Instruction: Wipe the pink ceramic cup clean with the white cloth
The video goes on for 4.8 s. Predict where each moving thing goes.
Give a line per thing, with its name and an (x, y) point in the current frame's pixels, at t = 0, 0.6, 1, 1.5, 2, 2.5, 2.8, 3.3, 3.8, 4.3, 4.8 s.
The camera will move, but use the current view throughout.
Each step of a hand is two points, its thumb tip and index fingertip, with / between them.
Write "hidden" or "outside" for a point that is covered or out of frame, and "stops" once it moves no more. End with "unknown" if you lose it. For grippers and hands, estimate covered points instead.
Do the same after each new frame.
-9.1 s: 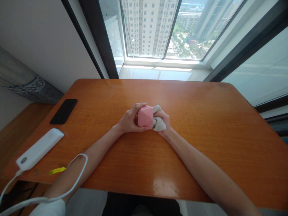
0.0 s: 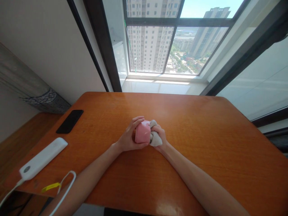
left hand: (148, 145)/(144, 120) (148, 144)/(150, 129) (149, 144)/(149, 128) (150, 144)/(147, 123) (148, 145)/(148, 127) (149, 144)/(148, 124) (149, 143)/(149, 127) (150, 142)/(145, 120) (149, 140)/(142, 118) stops

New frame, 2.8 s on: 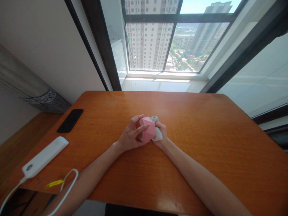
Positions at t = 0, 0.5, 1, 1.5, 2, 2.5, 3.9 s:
left hand: (149, 141)/(149, 125) (150, 140)/(145, 118) stops

